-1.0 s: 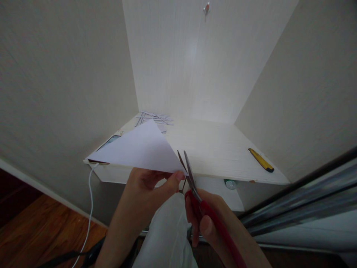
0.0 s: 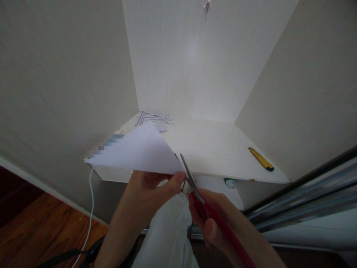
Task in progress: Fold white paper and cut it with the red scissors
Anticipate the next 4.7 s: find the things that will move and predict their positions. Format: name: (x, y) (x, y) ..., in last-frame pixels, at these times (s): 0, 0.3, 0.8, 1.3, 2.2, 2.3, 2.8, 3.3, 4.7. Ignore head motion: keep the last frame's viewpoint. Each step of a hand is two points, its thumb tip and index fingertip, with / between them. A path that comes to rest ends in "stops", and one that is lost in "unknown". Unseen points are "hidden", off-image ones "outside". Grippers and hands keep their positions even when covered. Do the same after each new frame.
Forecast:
white folded paper triangle: (143, 152) (143, 152) (142, 152) (143, 154) (154, 156) (154, 157) (153, 156) (158, 156) (163, 127)
red-handled scissors: (198, 198) (199, 198) (198, 198) (198, 199) (218, 182) (220, 184) (206, 200) (204, 203) (186, 146)
left hand: (186, 175)/(185, 164) (185, 176)/(183, 170) (185, 174)/(184, 169) (183, 175)/(177, 180) (187, 175)/(183, 176) (186, 176)/(181, 175) (185, 177)/(180, 180) (190, 176)/(188, 183) (179, 134)/(178, 139)
right hand: (202, 223)/(185, 204) (198, 222)/(186, 202) (201, 218)/(192, 222) (201, 221)/(191, 229) (187, 189)/(196, 196) (186, 189)/(196, 197) (206, 219)/(190, 205) (207, 221)/(191, 221) (183, 147)/(180, 159)

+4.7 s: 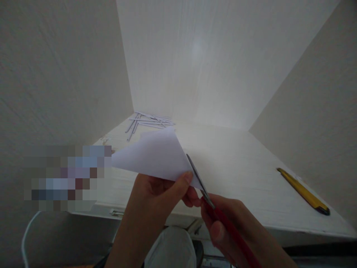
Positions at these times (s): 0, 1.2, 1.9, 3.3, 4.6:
white folded paper triangle: (160, 156) (161, 166) (160, 170) (165, 175) (163, 172)
red-handled scissors: (210, 204) (230, 208) (222, 233) (234, 237) (231, 246)
left hand: (194, 174)/(194, 191) (197, 186)/(194, 208) (202, 199)/(199, 219) (219, 208)/(217, 203) (215, 207)/(204, 190)
right hand: (210, 228)/(195, 227) (226, 222)/(210, 218) outside/(214, 263) outside/(216, 253) outside

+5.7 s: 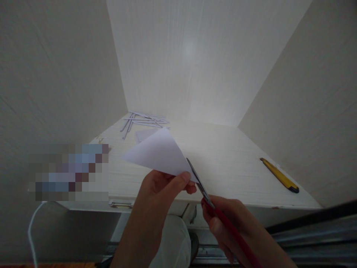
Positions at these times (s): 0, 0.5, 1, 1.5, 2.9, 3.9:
white folded paper triangle: (160, 154) (159, 156) (161, 156) (159, 157) (164, 161) (165, 162)
red-handled scissors: (210, 203) (211, 206) (210, 204) (210, 204) (216, 210) (211, 208)
left hand: (190, 170)/(188, 180) (193, 175)/(191, 187) (194, 176)/(194, 186) (194, 177)/(194, 188) (194, 174)/(191, 178) (195, 175)/(191, 177)
right hand: (209, 220)/(213, 233) (209, 224)/(210, 234) (211, 223)/(210, 235) (206, 220)/(211, 235) (220, 229)/(208, 234) (210, 227)/(209, 236)

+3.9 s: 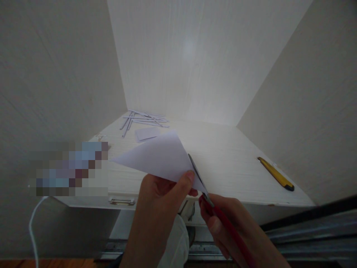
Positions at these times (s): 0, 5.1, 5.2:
white folded paper triangle: (165, 159) (169, 179) (170, 178)
left hand: (194, 171)/(190, 173) (194, 180)/(195, 179) (192, 178)/(192, 173)
right hand: (209, 219)/(207, 229) (193, 214)/(203, 226) (193, 203)/(202, 217)

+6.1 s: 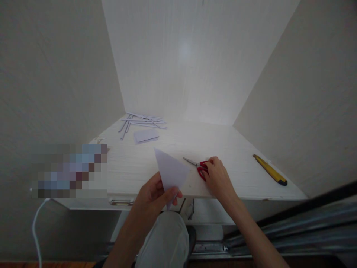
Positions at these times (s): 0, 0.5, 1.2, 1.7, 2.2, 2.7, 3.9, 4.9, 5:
white folded paper triangle: (170, 172) (170, 181) (172, 184) (175, 191) (181, 199) (179, 207) (176, 195) (175, 187) (177, 186)
red-handled scissors: (201, 166) (206, 175) stops
left hand: (182, 185)/(178, 181) (171, 197)/(171, 193) (165, 185)/(168, 182) (170, 191)/(173, 190) (179, 204)/(179, 195) (181, 200)/(181, 196) (179, 198)/(176, 188) (177, 196)/(174, 191) (174, 193)/(172, 187)
right hand: (205, 168)/(202, 165) (186, 187)/(186, 197) (186, 193)/(200, 202) (188, 200)/(190, 201) (189, 192)/(187, 191) (194, 198)/(188, 197) (195, 209)/(193, 200) (193, 198)/(193, 205) (194, 194)/(194, 200)

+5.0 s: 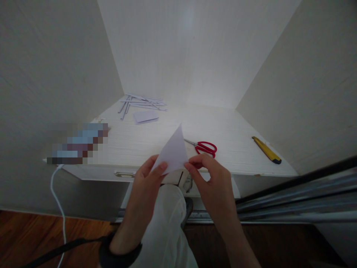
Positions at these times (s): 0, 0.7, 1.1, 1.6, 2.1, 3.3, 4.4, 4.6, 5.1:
white folded paper triangle: (172, 156) (158, 165) (157, 167) (158, 168) (167, 142) (169, 143) (169, 141) (168, 142) (166, 144)
left hand: (169, 160)/(168, 157) (171, 165)/(167, 158) (171, 166)/(167, 162) (173, 169)/(168, 164) (170, 144)/(170, 142) (166, 143)/(161, 147) (165, 143)/(162, 145) (165, 144)/(161, 143) (165, 143)/(159, 144)
right hand: (188, 163)/(188, 168) (180, 170)/(181, 171) (181, 169)/(181, 175) (182, 170)/(184, 177) (177, 142)/(180, 145) (179, 142)/(181, 145) (180, 141)/(181, 144) (179, 141)/(182, 144) (176, 143)/(181, 147)

